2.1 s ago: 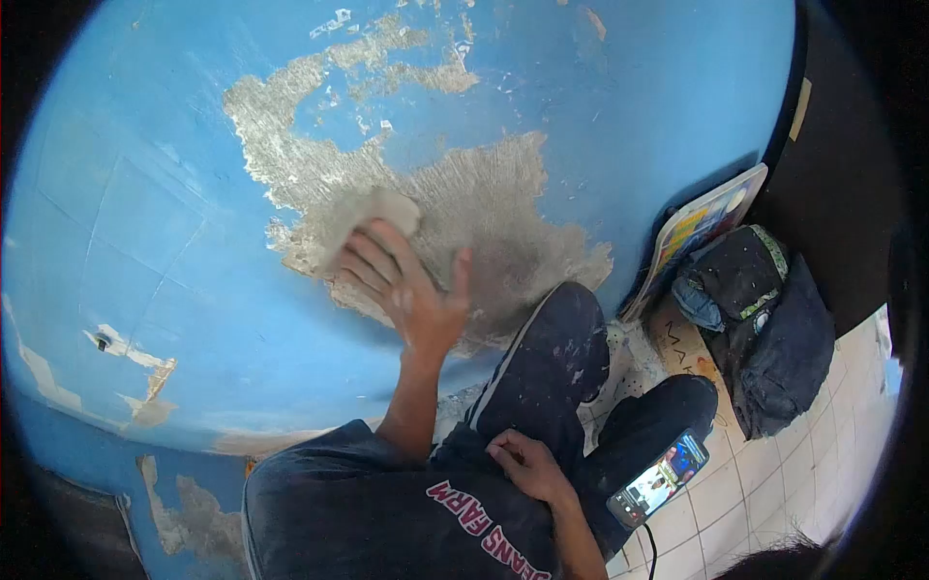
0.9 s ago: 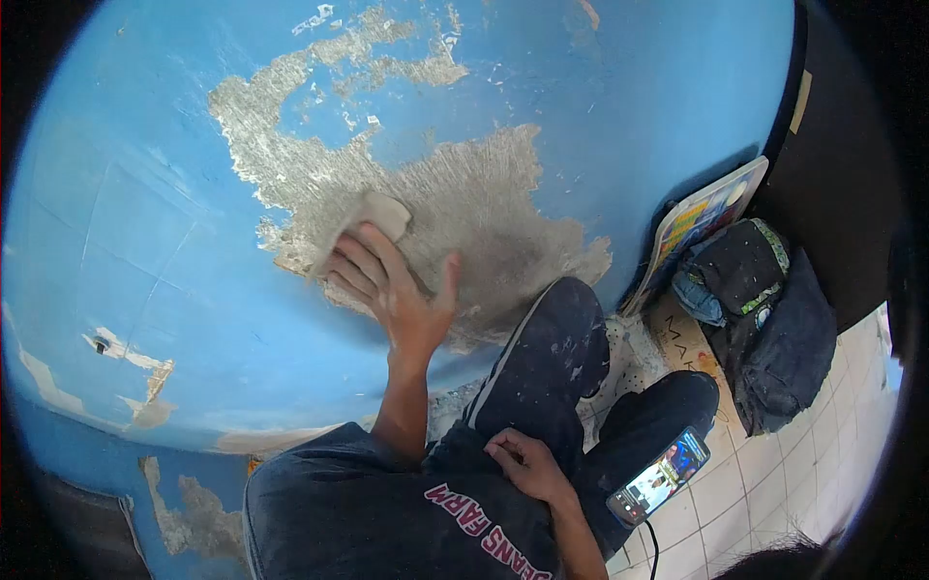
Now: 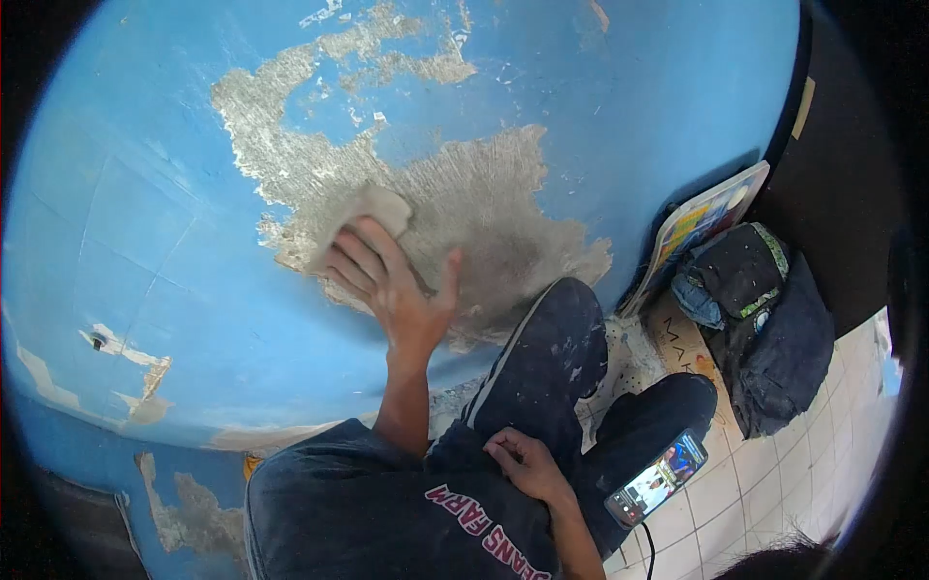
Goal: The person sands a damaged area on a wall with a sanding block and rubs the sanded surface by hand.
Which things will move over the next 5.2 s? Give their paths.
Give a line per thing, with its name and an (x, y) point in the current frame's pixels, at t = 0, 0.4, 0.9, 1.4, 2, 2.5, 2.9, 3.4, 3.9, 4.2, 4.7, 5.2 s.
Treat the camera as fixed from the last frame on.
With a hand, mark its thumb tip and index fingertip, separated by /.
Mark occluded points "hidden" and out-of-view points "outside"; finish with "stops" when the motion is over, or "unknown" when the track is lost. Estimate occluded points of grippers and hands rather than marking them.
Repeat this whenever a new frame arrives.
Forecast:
grey sanding block: (363, 223) (365, 225) (367, 227) (341, 220) (385, 216) (412, 226) (409, 226) (405, 226) (407, 238) (337, 209) (354, 213) (370, 221)

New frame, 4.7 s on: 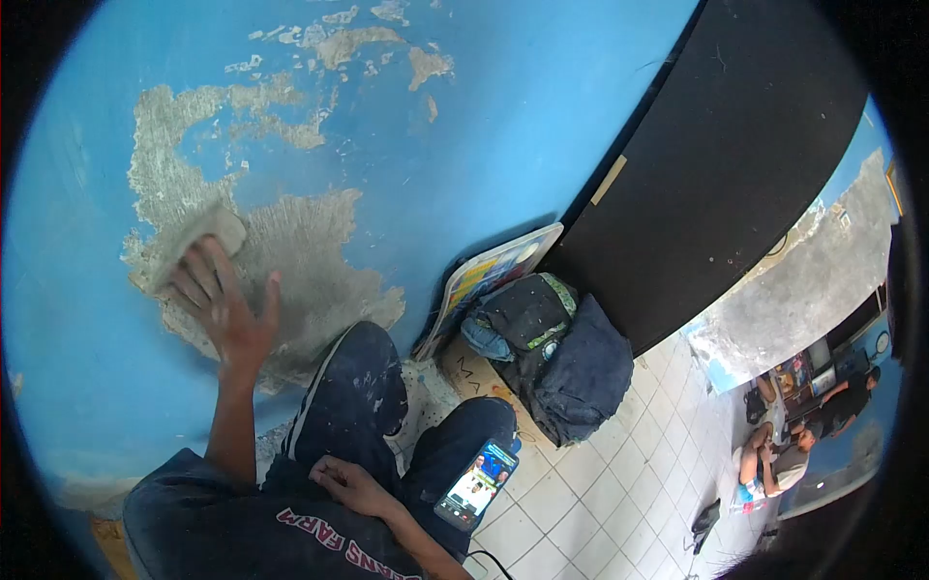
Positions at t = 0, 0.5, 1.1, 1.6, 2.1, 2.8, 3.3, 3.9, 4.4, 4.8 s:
grey sanding block: (200, 244) (212, 253) (239, 274) (232, 268) (216, 261) (219, 251) (234, 267) (255, 290) (235, 271) (256, 283)
left hand: (272, 273)/(211, 239) (278, 283)/(218, 247) (291, 304)/(240, 262) (295, 302)/(236, 259) (280, 292)/(222, 252) (287, 289)/(222, 247) (292, 301)/(242, 258) (304, 331)/(261, 282) (297, 312)/(235, 261) (316, 320)/(262, 271)

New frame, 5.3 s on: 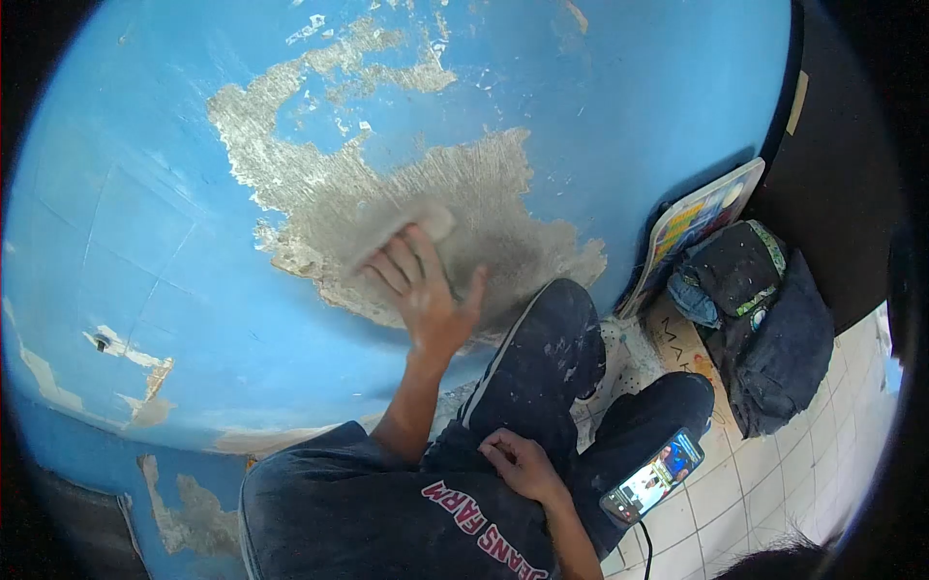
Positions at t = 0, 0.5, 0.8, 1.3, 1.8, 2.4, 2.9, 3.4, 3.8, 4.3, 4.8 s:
grey sanding block: (402, 236) (409, 232) (343, 212) (357, 213) (375, 222) (437, 262) (430, 260) (417, 252) (421, 263) (417, 256) (413, 253)
left hand: (482, 269)/(407, 227) (484, 266)/(413, 222) (445, 234)/(343, 210) (449, 242)/(358, 208) (462, 252)/(382, 215) (501, 306)/(442, 256) (487, 301)/(429, 254) (476, 288)/(419, 245) (476, 295)/(424, 257) (468, 282)/(418, 244) (460, 279)/(408, 244)

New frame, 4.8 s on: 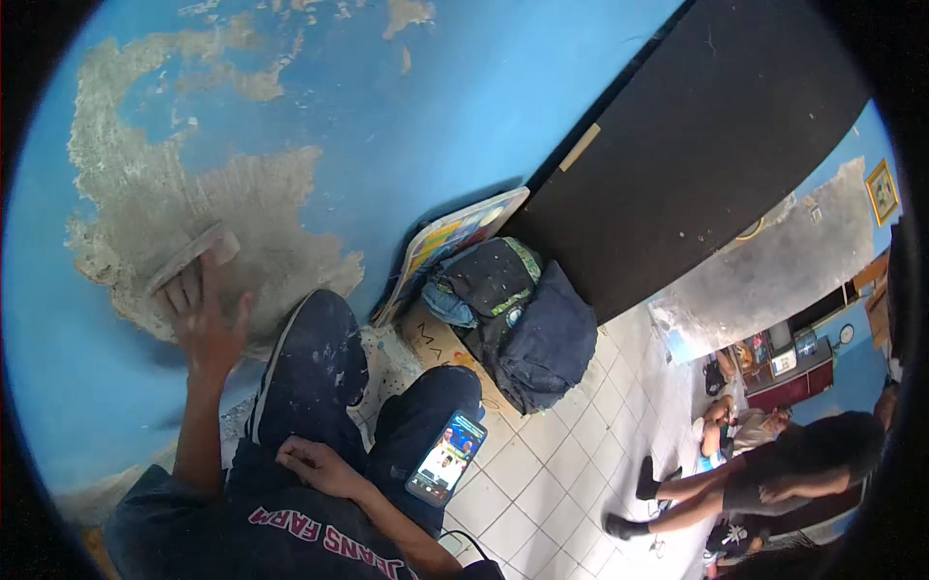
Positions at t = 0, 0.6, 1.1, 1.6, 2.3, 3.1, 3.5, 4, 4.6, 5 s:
grey sanding block: (196, 260) (153, 218) (139, 213) (140, 218) (178, 249) (158, 229) (115, 217) (158, 230) (200, 251) (176, 234)
left hand: (236, 289)/(194, 250) (222, 251)/(157, 215) (215, 252)/(145, 208) (216, 252)/(145, 212) (233, 281)/(176, 240) (225, 259)/(163, 225) (199, 239)/(123, 212) (229, 260)/(166, 225) (253, 280)/(202, 232) (239, 271)/(181, 226)

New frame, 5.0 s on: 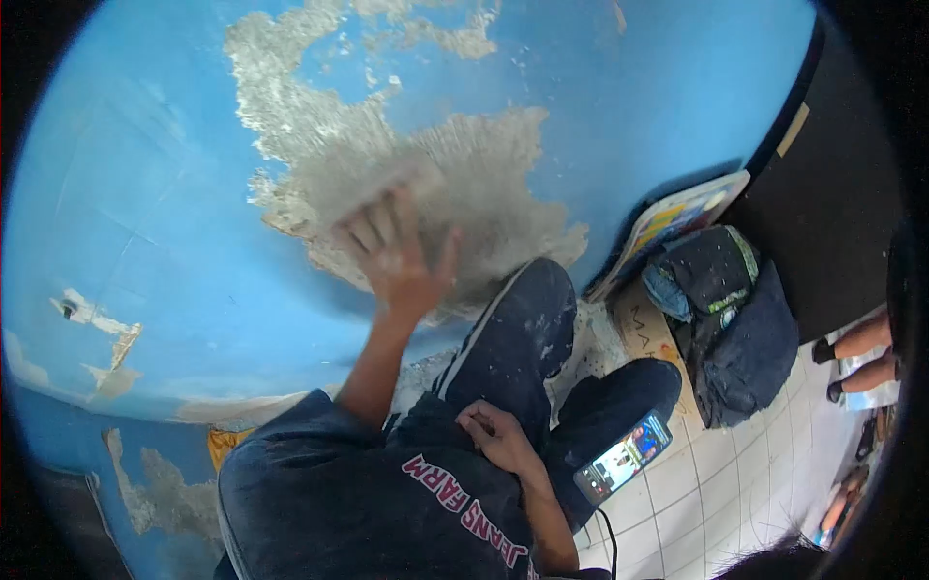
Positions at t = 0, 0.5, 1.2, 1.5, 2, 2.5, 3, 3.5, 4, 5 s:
grey sanding block: (385, 193) (394, 202) (386, 198) (404, 205) (432, 219) (416, 204) (424, 197) (367, 162) (361, 166) (350, 172)
left hand: (457, 233)/(391, 186) (459, 241)/(416, 194) (458, 242)/(398, 191) (465, 242)/(411, 192) (481, 261)/(438, 209) (470, 245)/(430, 202) (494, 217)/(419, 175) (460, 178)/(348, 155) unknown

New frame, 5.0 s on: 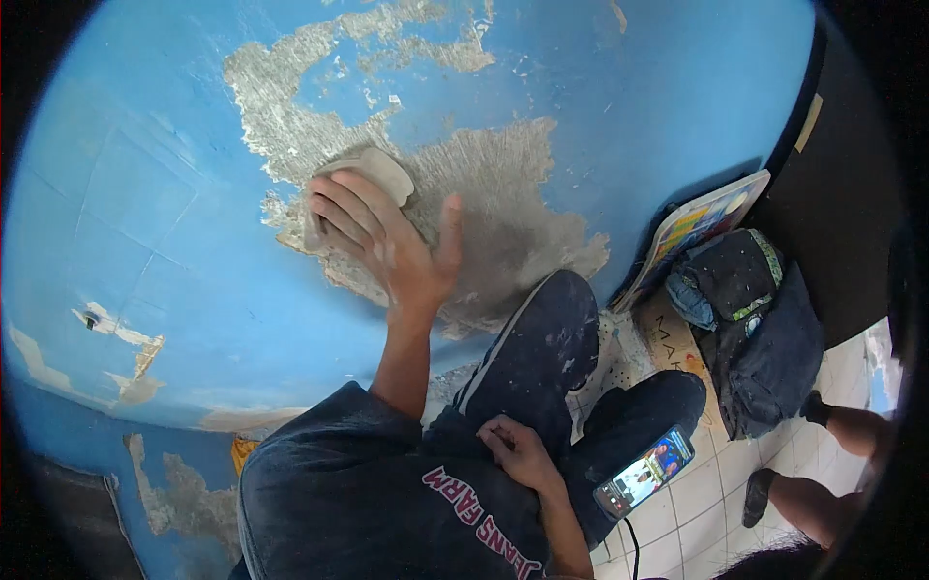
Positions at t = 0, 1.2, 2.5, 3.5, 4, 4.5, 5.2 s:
grey sanding block: (359, 191) (420, 225) (420, 212) (416, 207) (414, 204) (419, 203) (401, 215)
left hand: (454, 196)/(341, 176) (481, 235)/(396, 208) (490, 230)/(417, 195) unknown

